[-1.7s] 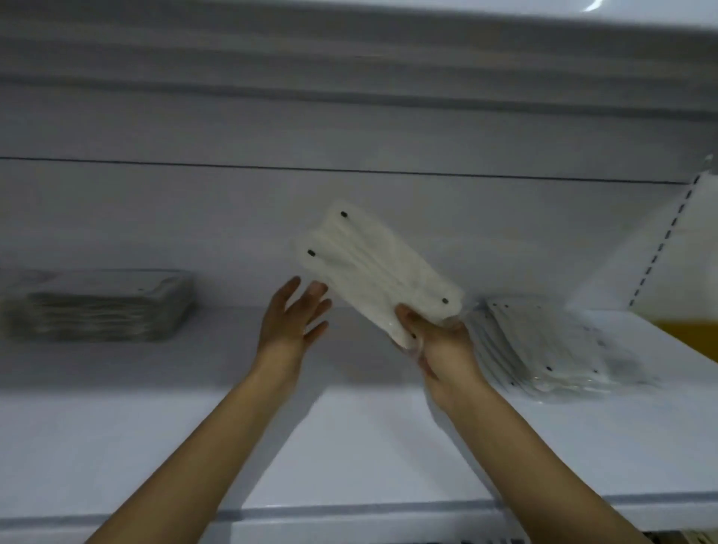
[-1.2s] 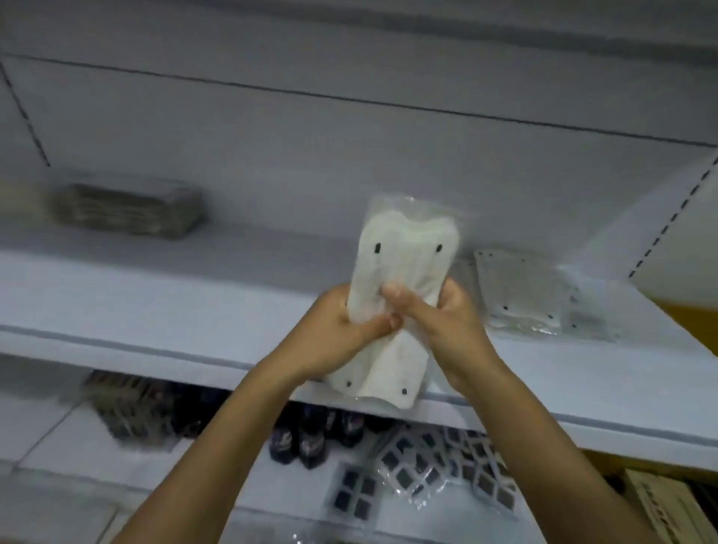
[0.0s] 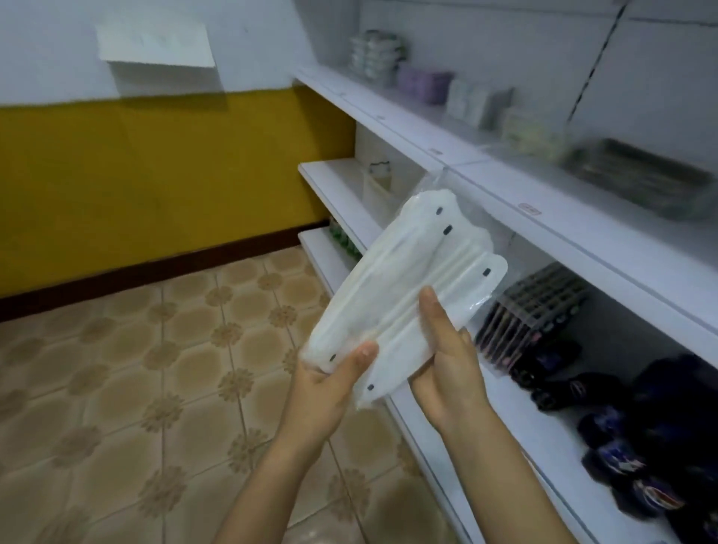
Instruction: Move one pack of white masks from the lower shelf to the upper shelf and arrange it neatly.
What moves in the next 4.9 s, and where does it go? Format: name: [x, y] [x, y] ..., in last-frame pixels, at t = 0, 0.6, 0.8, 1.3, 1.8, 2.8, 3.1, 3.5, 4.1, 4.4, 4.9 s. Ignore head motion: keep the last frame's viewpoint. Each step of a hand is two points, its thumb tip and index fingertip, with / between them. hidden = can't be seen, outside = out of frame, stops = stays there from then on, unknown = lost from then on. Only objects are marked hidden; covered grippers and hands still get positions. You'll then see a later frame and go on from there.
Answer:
pack of white masks: [406, 294] [364, 217] [365, 160] [426, 125] [482, 110] [554, 116] [557, 116] [556, 120] [547, 116] [547, 116] hidden
left hand: [375, 345]/[371, 308] [337, 223]/[325, 192] [395, 172]/[350, 134] [426, 102]/[441, 96] [451, 63]/[469, 81] [530, 110]/[536, 102] [527, 109]/[538, 100] [525, 108]/[535, 106] [541, 127]/[558, 122] [602, 191]/[643, 191] outside
right hand: [418, 294]/[408, 275] [346, 223]/[347, 226] [378, 182]/[373, 181] [435, 144]/[437, 120] [484, 91]/[483, 79] [554, 92]/[580, 91] [536, 118]/[557, 123] [537, 126]/[555, 132] [554, 151]/[587, 134] [660, 256]/outside outside

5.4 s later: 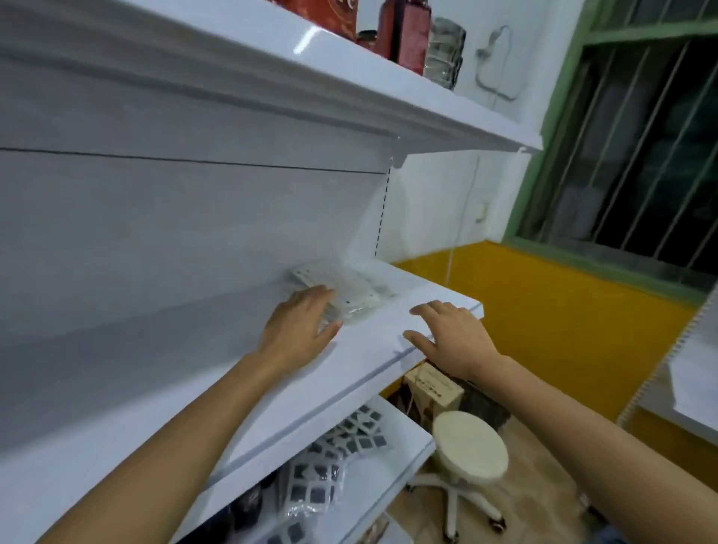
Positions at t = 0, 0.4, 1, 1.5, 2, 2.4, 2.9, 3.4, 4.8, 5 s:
pack of white masks: [337, 287] [337, 287] [326, 296] [313, 308] [311, 313] [302, 317] [295, 326] [302, 326] [204, 268] [140, 295]
left hand: [339, 320]/[329, 291] [314, 299]/[301, 282] [311, 281]/[302, 305] [277, 288]/[249, 281] [301, 299]/[281, 306] [303, 309]/[282, 310] [282, 303]/[286, 301] [279, 297]/[288, 295] [229, 261]/[206, 258] [175, 273]/[147, 270]
right hand: [405, 328]/[411, 307] [368, 262]/[372, 255] [314, 292]/[304, 280] [316, 297]/[311, 284] [315, 283]/[309, 269] [313, 305]/[296, 286] [310, 307]/[288, 310] [299, 293]/[284, 305] [239, 259]/[238, 237] [209, 314]/[208, 297]

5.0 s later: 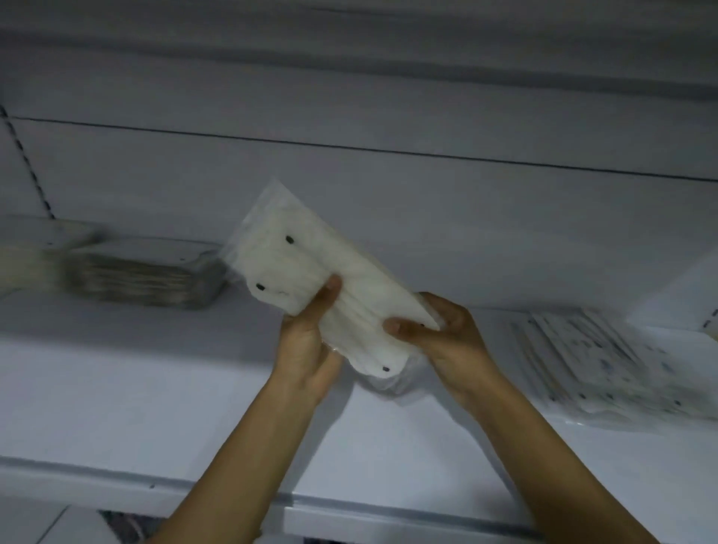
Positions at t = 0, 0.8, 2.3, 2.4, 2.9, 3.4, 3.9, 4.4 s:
pack of white masks: [331, 289] [330, 367] hidden hidden outside outside outside outside
left hand: [351, 282]/[349, 265] [279, 379]/[262, 384] unknown
right hand: [382, 333]/[389, 313] [365, 384]/[368, 355] unknown

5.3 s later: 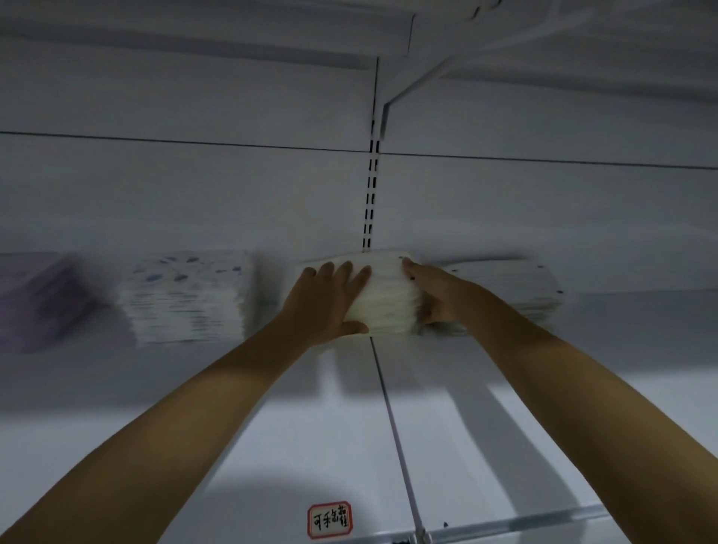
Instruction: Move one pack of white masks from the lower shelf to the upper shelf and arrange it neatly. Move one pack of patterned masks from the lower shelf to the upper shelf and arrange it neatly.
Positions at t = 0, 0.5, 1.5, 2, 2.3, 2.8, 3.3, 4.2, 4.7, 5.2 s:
pack of white masks: [365, 273] [372, 267] [346, 279] hidden hidden hidden hidden hidden hidden hidden
left hand: [367, 322]/[368, 259] [363, 293]/[356, 269] [512, 314]/[523, 255] outside outside outside outside outside outside outside
right hand: [397, 258]/[395, 285] [397, 246]/[414, 260] [577, 319]/[598, 271] outside outside outside outside outside outside outside

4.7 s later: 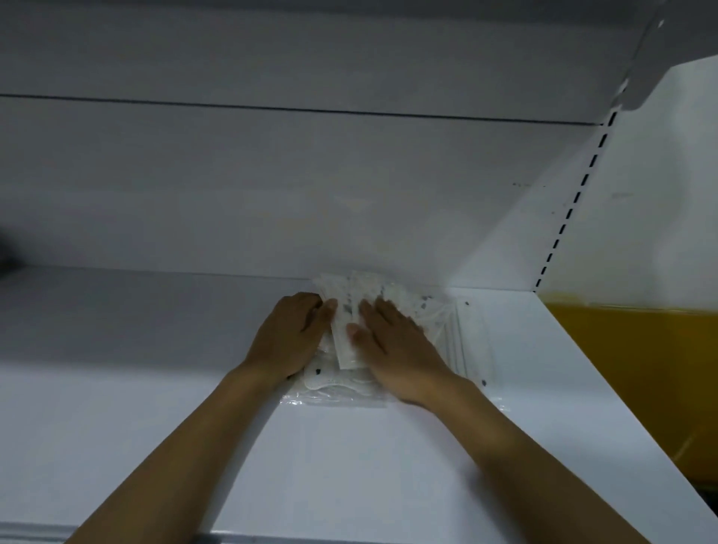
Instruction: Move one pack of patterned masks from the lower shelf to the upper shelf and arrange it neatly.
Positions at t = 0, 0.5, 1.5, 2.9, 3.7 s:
pack of patterned masks: [376, 323] [356, 321] [393, 336] [428, 346] [476, 347]
thin pack of white masks: [359, 370] [338, 379] [318, 347] stops
left hand: [332, 299]/[324, 329] [337, 315]/[329, 293] [363, 336]/[364, 307] [451, 378]/[413, 309] [470, 378]/[438, 333]
right hand: [355, 324]/[361, 295] [403, 294]/[396, 269] [400, 308]/[405, 296] [432, 358]/[432, 305] [507, 330]/[468, 300]

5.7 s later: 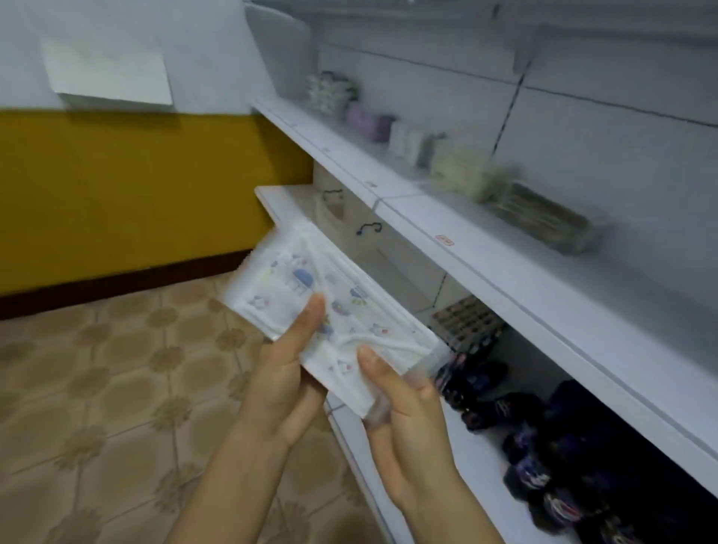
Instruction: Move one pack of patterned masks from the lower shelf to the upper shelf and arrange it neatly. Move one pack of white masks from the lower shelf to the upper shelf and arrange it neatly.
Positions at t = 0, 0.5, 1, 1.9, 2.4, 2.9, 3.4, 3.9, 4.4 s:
pack of patterned masks: hidden hidden [240, 160] [292, 119] [385, 96] [410, 119] [409, 118] [398, 111] [398, 111]

